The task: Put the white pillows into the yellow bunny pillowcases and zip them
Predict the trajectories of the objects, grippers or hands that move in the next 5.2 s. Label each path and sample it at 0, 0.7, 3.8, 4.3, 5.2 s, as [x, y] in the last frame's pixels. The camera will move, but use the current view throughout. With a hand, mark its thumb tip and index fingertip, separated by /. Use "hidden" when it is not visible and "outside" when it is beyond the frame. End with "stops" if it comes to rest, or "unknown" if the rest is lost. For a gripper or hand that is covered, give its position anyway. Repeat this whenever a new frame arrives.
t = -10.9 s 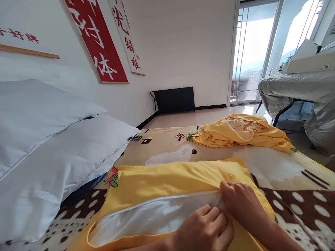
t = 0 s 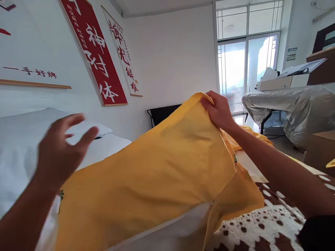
yellow bunny pillowcase: [152, 178] [174, 175] [155, 177] [160, 178] [160, 178]
white pillow: [170, 234] [177, 220] hidden [171, 198] [173, 198]
left hand: [122, 125]/[111, 108] [191, 114]/[183, 116] unknown
right hand: [202, 100]/[203, 105] [230, 189]/[222, 181] [231, 176]/[228, 174] [233, 179]/[230, 175] [234, 179]/[231, 179]

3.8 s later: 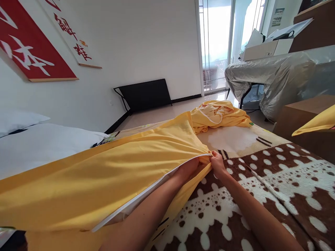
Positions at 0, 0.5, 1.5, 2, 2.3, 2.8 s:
yellow bunny pillowcase: [113, 178] [121, 177] [120, 177] [121, 179] stops

